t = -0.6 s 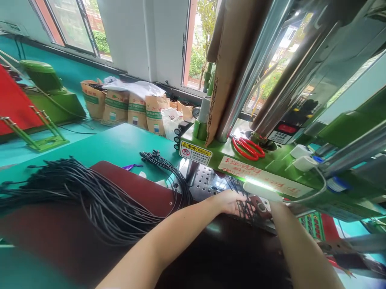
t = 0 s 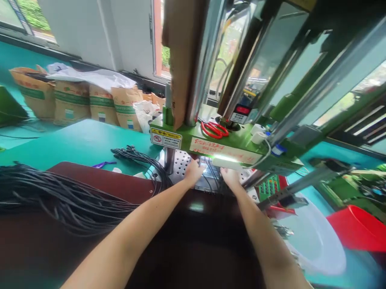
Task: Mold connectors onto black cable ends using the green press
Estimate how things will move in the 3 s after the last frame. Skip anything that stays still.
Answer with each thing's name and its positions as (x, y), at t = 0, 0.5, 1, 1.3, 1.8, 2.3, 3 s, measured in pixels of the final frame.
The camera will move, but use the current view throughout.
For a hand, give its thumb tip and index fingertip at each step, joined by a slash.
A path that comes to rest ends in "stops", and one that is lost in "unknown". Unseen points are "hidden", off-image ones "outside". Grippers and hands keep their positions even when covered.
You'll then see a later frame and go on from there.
bunch of black cables: (214, 181) (212, 186) (214, 186) (214, 185) (215, 189) (216, 185) (214, 184)
left hand: (203, 166)/(202, 162) (199, 164)/(199, 164) (206, 167)/(206, 165) (205, 165)/(206, 163) (211, 166)/(212, 165) (214, 168)/(213, 164) (209, 169)/(208, 163)
right hand: (223, 168)/(221, 172) (224, 169)/(223, 172) (220, 168)/(218, 166) (220, 166)/(216, 164) (214, 163)/(212, 165) (217, 166)/(215, 165) (218, 169)/(216, 169)

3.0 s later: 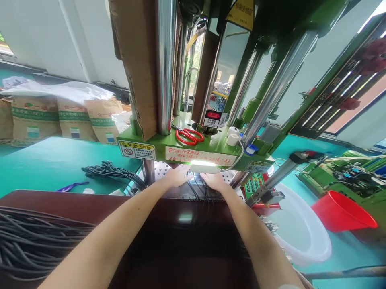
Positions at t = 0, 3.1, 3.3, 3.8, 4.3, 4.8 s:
bunch of black cables: (200, 189) (200, 213) stops
right hand: (202, 173)/(200, 174) outside/(257, 278) outside/(256, 277) outside/(256, 277) outside/(255, 279) outside/(274, 282)

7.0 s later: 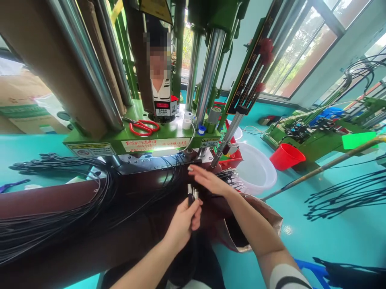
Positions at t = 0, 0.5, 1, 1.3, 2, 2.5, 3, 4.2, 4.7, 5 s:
metal connector holder bar: hidden (184, 170) (209, 179) (209, 179) (207, 178) (207, 178) (204, 181) (200, 184) (199, 184) (197, 185)
bunch of black cables: (193, 215) (182, 220) (202, 213) (201, 213) (197, 211) (189, 206) (195, 211) (190, 212) (190, 215) (190, 216)
left hand: (202, 200)/(202, 204) (188, 198)/(187, 205) (216, 198)/(211, 204) (215, 198)/(209, 203) (210, 194)/(206, 200) (195, 184)/(198, 187) (206, 193)/(202, 197) (192, 184)/(194, 191) (195, 185)/(188, 198) (192, 185)/(188, 197)
right hand: (195, 177)/(189, 166) (200, 177)/(198, 176) (219, 191)/(211, 187) (216, 195)/(211, 187) (216, 195)/(211, 187) (216, 196)/(212, 187) (214, 198)/(209, 189) (213, 200)/(208, 191) (213, 200)/(208, 192) (211, 203)/(206, 194)

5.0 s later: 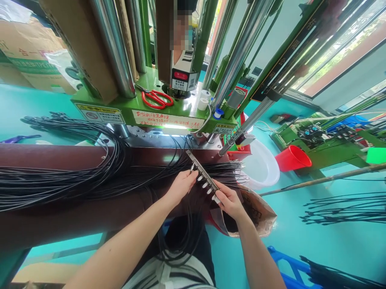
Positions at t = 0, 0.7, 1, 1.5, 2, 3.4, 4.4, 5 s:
metal connector holder bar: (203, 171) (203, 173) (202, 175) (206, 181) (215, 168) (184, 158) stops
bunch of black cables: (192, 199) (193, 200) (192, 201) (194, 207) (206, 192) (193, 176) stops
left hand: (199, 170)/(193, 181) (195, 171)/(188, 181) (194, 172)/(186, 182) (199, 178)/(190, 189) (187, 195)/(189, 191) (160, 154)/(160, 156) (160, 154)/(160, 156) (155, 153)/(152, 155)
right hand: (216, 191)/(210, 181) (217, 191)/(211, 182) (216, 191)/(210, 182) (221, 204)/(214, 191) (230, 182)/(226, 175) (203, 150)/(198, 150) stops

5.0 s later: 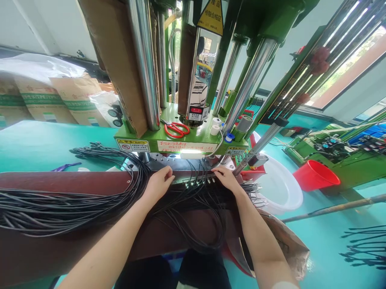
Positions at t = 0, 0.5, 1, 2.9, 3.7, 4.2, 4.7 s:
bunch of black cables: (198, 169) (198, 169) (198, 169) (198, 169) (198, 165) (197, 158) (206, 175)
left hand: (173, 176)/(170, 179) (174, 178)/(170, 181) (176, 177)/(173, 180) (176, 177)/(174, 180) (192, 158)/(192, 159) (197, 154)/(198, 147) (207, 160)/(211, 162)
right hand: (216, 172)/(211, 172) (216, 172)/(211, 172) (216, 172)/(211, 172) (189, 139)/(188, 140) (248, 189)/(245, 183) unknown

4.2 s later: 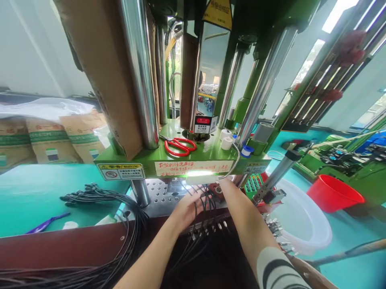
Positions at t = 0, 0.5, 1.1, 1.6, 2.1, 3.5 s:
metal connector holder bar: hidden hidden (203, 196) (191, 213) (191, 213) hidden
bunch of black cables: (204, 202) (216, 221) outside (120, 236) (114, 199) (114, 199)
bunch of black cables: (214, 246) (214, 246) (214, 246) (214, 246) (214, 246) (210, 200)
left hand: (202, 194)/(202, 183) (214, 202)/(220, 204) outside unknown

